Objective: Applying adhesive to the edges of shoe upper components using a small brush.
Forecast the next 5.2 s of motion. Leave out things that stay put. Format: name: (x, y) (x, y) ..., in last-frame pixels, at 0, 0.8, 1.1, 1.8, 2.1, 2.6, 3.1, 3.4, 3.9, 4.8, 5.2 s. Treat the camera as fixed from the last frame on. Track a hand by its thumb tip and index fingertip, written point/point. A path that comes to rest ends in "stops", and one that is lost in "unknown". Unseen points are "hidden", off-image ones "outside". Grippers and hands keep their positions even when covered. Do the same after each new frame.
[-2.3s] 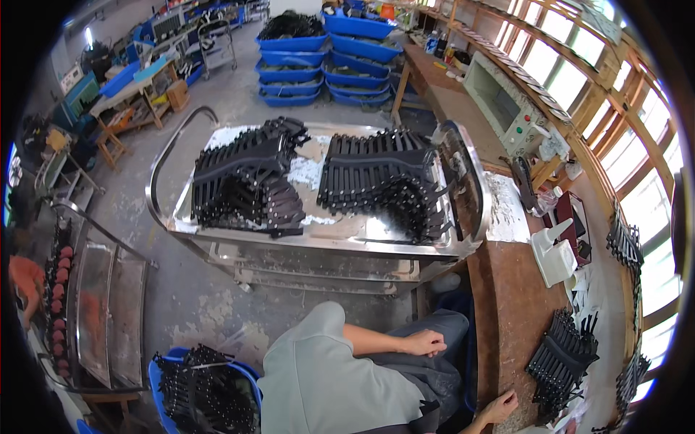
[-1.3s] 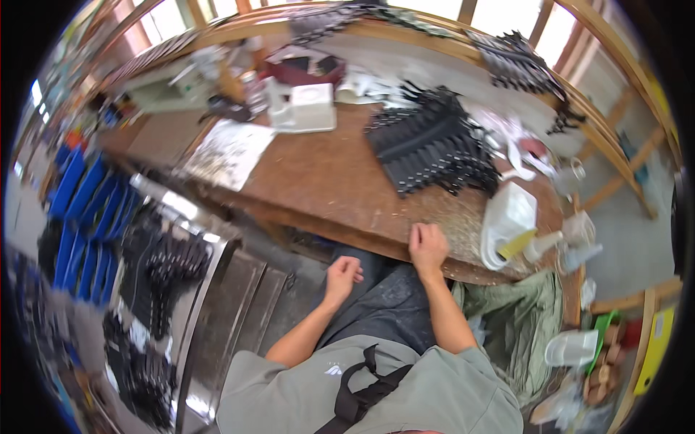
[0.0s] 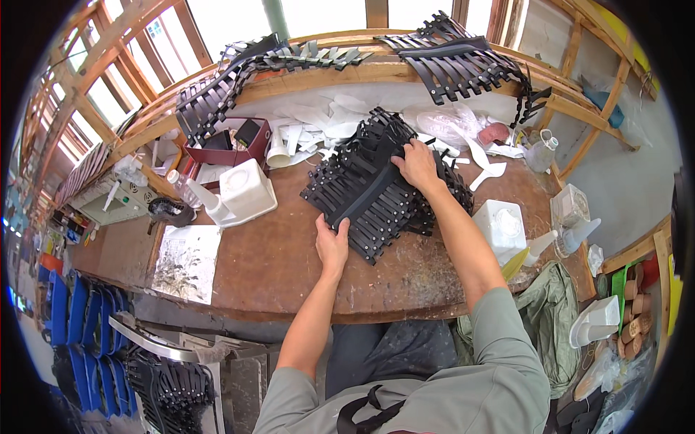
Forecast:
black strappy studded shoe upper: (367, 193) (350, 224) (313, 292) (370, 313) (361, 309) (372, 311) (325, 355) (321, 356) (306, 377) (307, 390) (302, 393)
left hand: (346, 220)/(325, 214) (336, 219)/(325, 212) (264, 311)/(265, 287) (395, 382)/(402, 364) (268, 259)/(268, 252) (296, 264)/(284, 261) (263, 314)/(268, 312) (260, 317)/(271, 311) (291, 335)/(282, 321) (306, 350)/(306, 332) (307, 350)/(311, 335)
right hand: (395, 158)/(405, 147) (350, 190)/(346, 179) (354, 173)/(338, 129) (349, 289)/(346, 263) (317, 289)/(308, 264) (340, 254)/(332, 249) (311, 309)/(308, 308) (305, 311)/(303, 312) (294, 315)/(302, 299) (303, 329)/(316, 327) (309, 332)/(314, 329)

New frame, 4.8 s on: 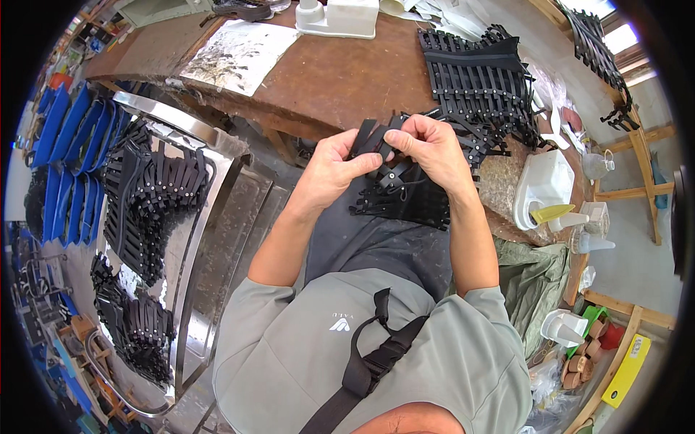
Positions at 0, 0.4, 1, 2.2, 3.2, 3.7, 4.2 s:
black strappy studded shoe upper: (410, 184) (409, 186) (415, 192) (443, 187) (475, 186) (473, 185) (463, 186)
yellow glue brush: (552, 213) (552, 213) (552, 213) (552, 213) (540, 247) (539, 246) (544, 185)
left hand: (381, 160)/(388, 142) (387, 158)/(394, 146) (401, 165)/(405, 158) (441, 182)/(439, 179) (465, 180)/(465, 175) (482, 184)/(482, 183) (486, 192)/(488, 187)
right hand: (389, 136)/(398, 144) (397, 141)/(399, 143) (405, 150)/(405, 147) (466, 168)/(473, 152) (541, 244)/(544, 238) (540, 246)/(543, 240) (536, 184)/(539, 172)

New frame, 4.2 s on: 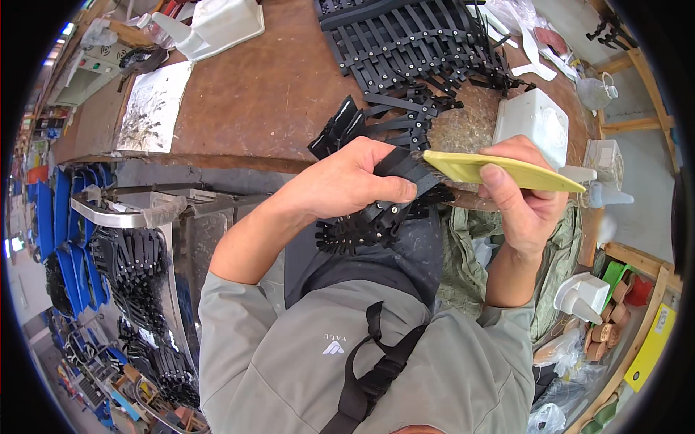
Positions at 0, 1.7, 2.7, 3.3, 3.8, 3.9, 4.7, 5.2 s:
black strappy studded shoe upper: (380, 195) (402, 186) (345, 172) (328, 202) (308, 200) (306, 200) (306, 206) (304, 209)
yellow glue brush: (500, 171) (475, 156) (525, 162) (542, 182) stops
left hand: (413, 197)/(423, 180) (410, 193)/(418, 178) (219, 180)/(219, 166) (235, 179)/(242, 167) (230, 177)/(241, 170) (230, 170)/(239, 162) (256, 175)/(267, 162) (258, 175)/(265, 162)
right hand: (485, 173)/(486, 154) (453, 168)/(448, 148) (519, 162)/(526, 158) (278, 155)/(285, 134) (252, 154)/(251, 139) (249, 163)/(252, 151) (260, 158)/(265, 127) (260, 163)/(257, 143)

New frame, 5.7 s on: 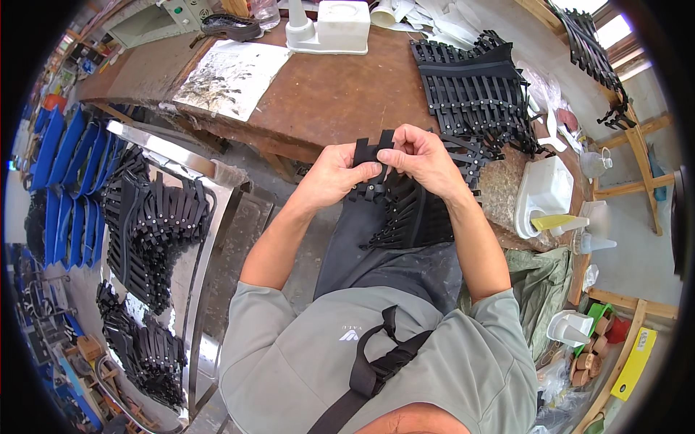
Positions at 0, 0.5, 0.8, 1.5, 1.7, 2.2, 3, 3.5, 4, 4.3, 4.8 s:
black strappy studded shoe upper: (413, 204) (416, 203) (416, 205) (415, 206) (414, 207) (418, 208) (455, 198) (461, 206) (462, 202) stops
yellow glue brush: (552, 221) (552, 221) (552, 221) (552, 221) (552, 221) (552, 221) (552, 221) (552, 221) (546, 241) (549, 240) (536, 249)
left hand: (381, 167)/(383, 167) (379, 166)/(382, 165) (376, 161)/(383, 165) (388, 166)/(387, 168) (390, 168)/(397, 157) (403, 174)/(400, 178) (444, 188)/(443, 188) (442, 187)/(440, 178) stops
right hand: (381, 154)/(393, 155) (395, 143)/(387, 129) (390, 147)/(387, 146) (386, 154)/(383, 150) (389, 152)/(385, 148) (404, 150)/(399, 147) (508, 181)/(513, 165) (550, 225)/(558, 225) (543, 240)/(547, 233) (546, 238)/(544, 234) (532, 250)/(536, 240)

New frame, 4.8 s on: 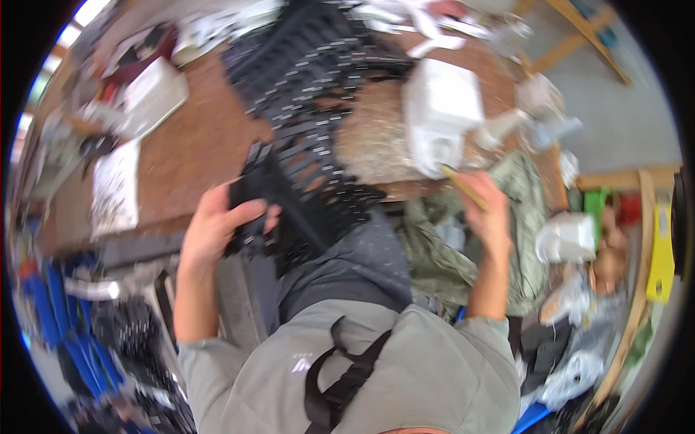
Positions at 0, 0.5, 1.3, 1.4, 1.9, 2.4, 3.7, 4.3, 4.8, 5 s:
black strappy studded shoe upper: (299, 201) (284, 205) (269, 202) (271, 202) (274, 206) (277, 208) (254, 173) (254, 180) (266, 184) (271, 183)
yellow glue brush: (465, 188) (321, 152) (293, 132) (295, 148) (278, 157) (288, 160) (471, 142) stops
left hand: (261, 207)/(266, 193) (277, 198)/(285, 188) (268, 196)/(277, 182) (266, 197)/(276, 181) (270, 198)/(277, 188) (264, 200)/(272, 191) (335, 139)/(320, 110) (249, 148)/(259, 127) (342, 155)/(331, 123) (305, 150)/(321, 124)
right hand: (461, 189)/(460, 176) (321, 156)/(315, 140) (302, 133)/(298, 122) (300, 149)/(296, 138) (285, 163)/(274, 152) (296, 163)/(287, 155) (346, 160)/(339, 154) (356, 127)/(323, 136) (345, 150)/(328, 150) (355, 131)/(340, 129)

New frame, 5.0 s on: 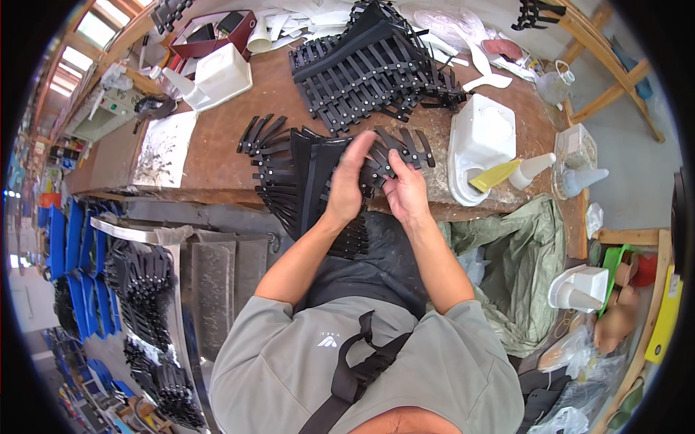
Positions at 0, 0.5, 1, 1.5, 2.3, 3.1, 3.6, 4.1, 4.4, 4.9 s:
black strappy studded shoe upper: (315, 179) (318, 171) (326, 176) (334, 176) (336, 179) (338, 177) (345, 179) (347, 173) stops
yellow glue brush: (495, 175) (495, 175) (495, 175) (495, 175) (495, 175) (495, 175) (495, 175) (517, 185) (505, 210) (493, 200)
left hand: (351, 155)/(368, 136) (384, 152)/(396, 145) (399, 170)/(409, 175) (412, 184)/(421, 191) (415, 192)/(419, 191) (416, 190)/(423, 189) (410, 193)/(411, 195) (414, 192)/(413, 196) stops
right hand: (397, 148)/(384, 144) (391, 168)/(389, 148) (424, 153)/(432, 124) (400, 159)/(393, 152) (412, 172)/(408, 162) (417, 170)/(416, 168) (517, 188)/(521, 185) (515, 192)/(521, 179) (497, 219)/(499, 207) (490, 212)/(492, 198)

